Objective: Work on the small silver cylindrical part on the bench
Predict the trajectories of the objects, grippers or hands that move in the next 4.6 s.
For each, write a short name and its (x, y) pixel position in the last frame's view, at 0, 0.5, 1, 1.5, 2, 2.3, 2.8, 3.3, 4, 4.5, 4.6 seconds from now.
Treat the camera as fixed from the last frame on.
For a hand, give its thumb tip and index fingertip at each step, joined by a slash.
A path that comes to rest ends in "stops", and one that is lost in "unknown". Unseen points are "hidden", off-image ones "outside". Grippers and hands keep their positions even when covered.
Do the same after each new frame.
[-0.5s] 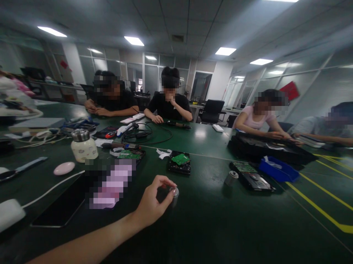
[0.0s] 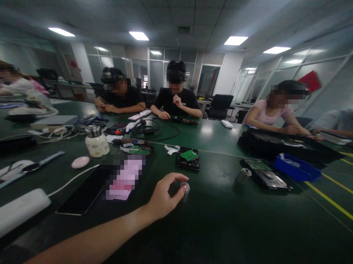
left hand: (183, 185)/(187, 179) (185, 184)/(188, 183) (185, 185)/(191, 184) (185, 186)/(189, 185) (182, 179)/(183, 180) (170, 177)/(171, 179) (183, 183)/(186, 183) (184, 185)/(190, 184) (185, 184)/(186, 173) (164, 176)/(164, 171) (165, 176)/(165, 169)

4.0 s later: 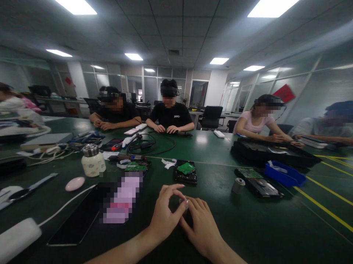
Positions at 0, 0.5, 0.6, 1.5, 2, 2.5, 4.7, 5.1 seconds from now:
left hand: (184, 200)/(184, 188) (162, 193)/(163, 187) (163, 192)/(164, 185) (174, 194)/(176, 191) (181, 201)/(183, 199) (183, 205)/(183, 196) unknown

